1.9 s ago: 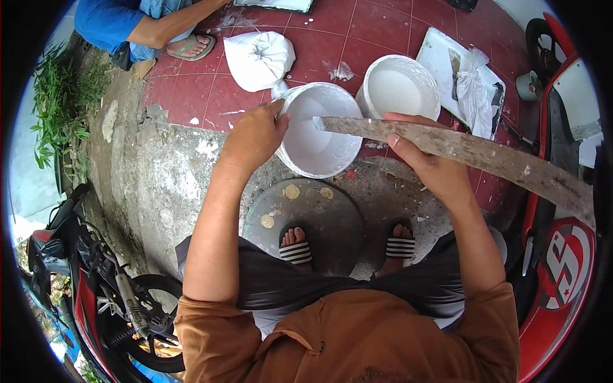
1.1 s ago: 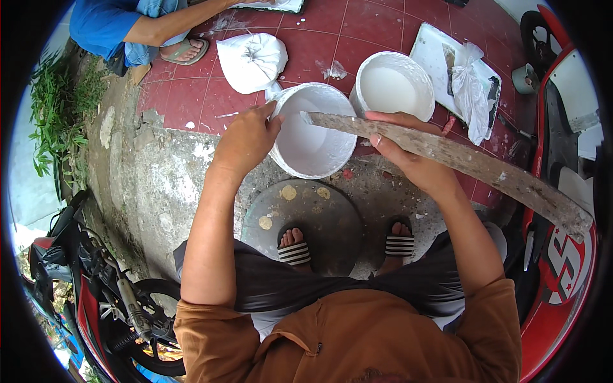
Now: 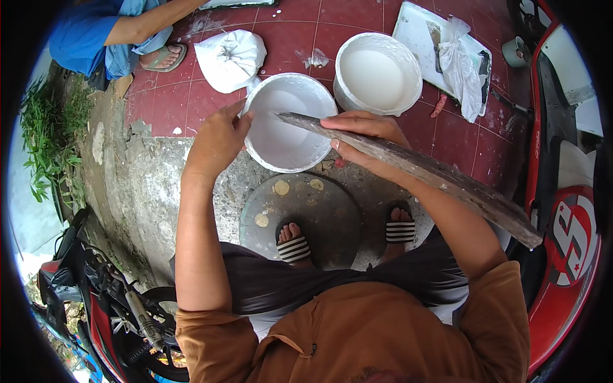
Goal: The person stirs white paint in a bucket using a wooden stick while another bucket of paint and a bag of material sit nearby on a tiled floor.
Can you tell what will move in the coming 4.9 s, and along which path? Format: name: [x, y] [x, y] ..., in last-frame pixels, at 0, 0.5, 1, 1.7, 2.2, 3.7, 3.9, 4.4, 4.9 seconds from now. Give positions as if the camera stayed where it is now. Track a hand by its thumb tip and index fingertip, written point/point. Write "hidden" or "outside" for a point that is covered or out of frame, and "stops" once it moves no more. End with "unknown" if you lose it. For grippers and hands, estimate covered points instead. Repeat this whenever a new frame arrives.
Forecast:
long wooden stick: [414, 164] [406, 161] [409, 157] [409, 161] [411, 163] [414, 160] [425, 150] [441, 147] [444, 127]
left hand: [251, 115]/[244, 105] [250, 115]/[244, 106] [249, 115]/[248, 108] [251, 114]/[247, 107] [245, 115]/[243, 108] [245, 113]/[242, 107] [247, 113]/[244, 107] [254, 113]/[249, 106] [263, 117]/[256, 106]
right hand: [339, 146]/[324, 124] [336, 137]/[324, 114] [334, 129]/[324, 107] [337, 139]/[328, 114] [333, 158]/[317, 139] [337, 152]/[322, 133] [350, 135]/[336, 116] [359, 136]/[344, 117] [356, 138]/[348, 119]

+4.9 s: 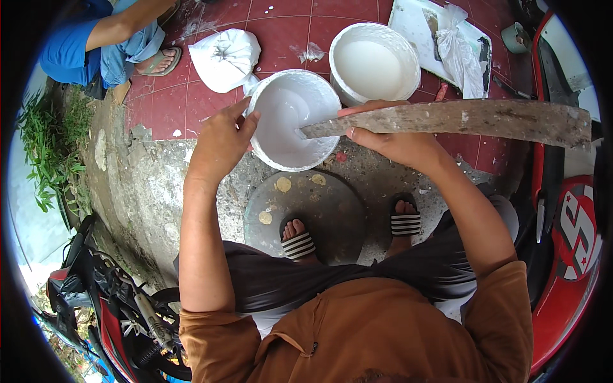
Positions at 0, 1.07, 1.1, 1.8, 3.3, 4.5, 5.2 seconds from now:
long wooden stick: [445, 117] [411, 149] [410, 147] [416, 128] [409, 141] [449, 96] [430, 34]
left hand: [258, 115]/[251, 104] [256, 116]/[250, 106] [256, 116]/[249, 106] [257, 115]/[250, 109] [256, 114]/[250, 107] [246, 120]/[238, 103] [253, 123]/[254, 106]
right hand: [354, 132]/[345, 113] [326, 127]/[317, 102] [326, 127]/[317, 102] [332, 142]/[322, 123] [332, 130]/[321, 108] [357, 102]/[351, 86] [322, 71]/[344, 68]

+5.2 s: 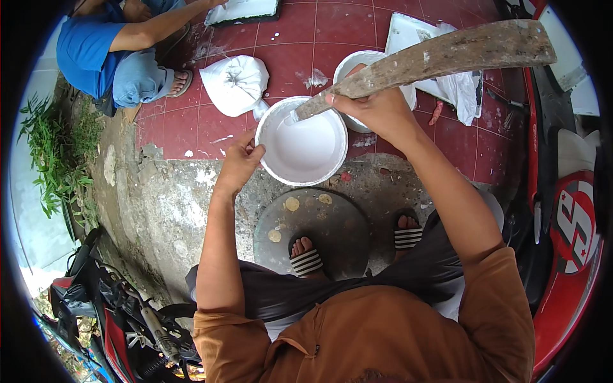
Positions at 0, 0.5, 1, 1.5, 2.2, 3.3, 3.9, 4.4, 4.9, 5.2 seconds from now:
long wooden stick: [421, 60] [362, 40] [298, 48] [291, 50] stops
white bucket of off-white paint: [374, 88] [374, 88] [374, 88] [374, 88] [373, 91] [388, 110] [391, 115] [364, 122] [362, 122] [373, 108]
left hand: [264, 146]/[264, 130] [265, 139]/[261, 132] [254, 126]/[243, 115] [258, 120]/[249, 107] [318, 123]/[321, 120] [370, 131]/[362, 132] [375, 143]/[358, 124] [349, 150]/[351, 136] [349, 151]/[352, 137] [369, 148]/[354, 124]
right hand: [328, 100]/[346, 96] [304, 91]/[318, 89] [291, 77]/[300, 68] [287, 74]/[298, 57] [406, 69]/[419, 64] [423, 107]/[428, 102] [438, 109]/[440, 79] [409, 110]/[412, 66] [406, 108]/[408, 67] [432, 94]/[426, 59]

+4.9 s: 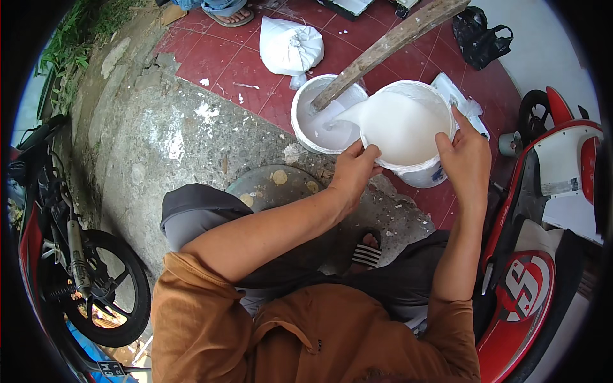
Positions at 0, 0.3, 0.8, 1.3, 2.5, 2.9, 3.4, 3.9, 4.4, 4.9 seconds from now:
long wooden stick: [383, 49] [383, 49] [383, 49] [383, 49] [451, 128] [470, 175] [463, 188] [458, 182] [456, 184] [462, 189]
white bucket of off-white paint: [408, 131] [417, 126] [410, 130] [405, 118] [409, 115] stops
left hand: [378, 149]/[379, 142] [400, 153]/[389, 132] [397, 158]/[385, 134] [397, 137]/[379, 122] [316, 103]/[317, 87] [326, 107]/[329, 88] [326, 107]/[328, 88] [330, 109]/[329, 90] [330, 107]/[328, 88] [327, 103]/[325, 85]
right hand: [442, 139]/[454, 114] [456, 141]/[462, 117] [434, 144]/[442, 124] [425, 135]/[434, 118] [396, 114]/[391, 110] [413, 145]/[414, 136] [408, 152]/[409, 142] [391, 156]/[393, 148] [403, 141]/[407, 130] [403, 155]/[407, 144]

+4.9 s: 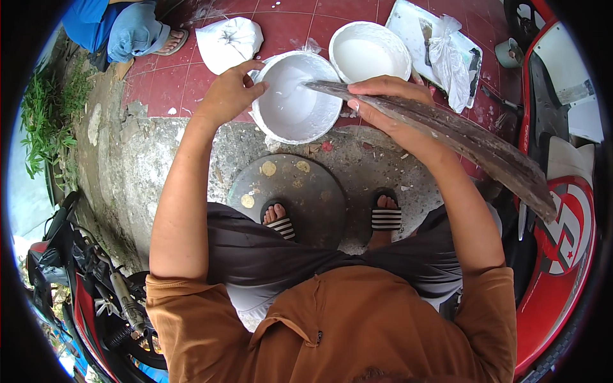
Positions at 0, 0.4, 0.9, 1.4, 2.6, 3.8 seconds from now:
long wooden stick: [441, 124] [424, 133] [440, 118] [448, 109] [439, 105] [430, 97]
right hand: [353, 106]/[353, 92] [340, 129]/[334, 109] [347, 105]/[347, 92] [352, 93]/[352, 82] [343, 103]/[344, 94] [334, 97]/[337, 96]

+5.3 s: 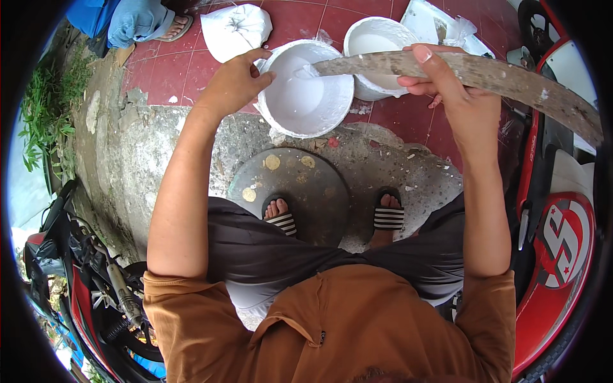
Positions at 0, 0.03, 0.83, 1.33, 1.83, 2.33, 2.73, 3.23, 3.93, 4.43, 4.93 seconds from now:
long wooden stick: [462, 69] [463, 68] [448, 51] [458, 92] [443, 95] [438, 94] [441, 115] [437, 125] [454, 120] [453, 116] [448, 106]
right hand: [419, 53]/[410, 52] [424, 51]/[415, 49] [473, 43]/[461, 36] [375, 77]/[377, 70] [356, 82]/[358, 75] [344, 92]/[342, 85] [355, 84]/[356, 68] [355, 102]/[352, 83] [364, 92]/[363, 76] [360, 95]/[360, 85] [353, 98]/[357, 91]

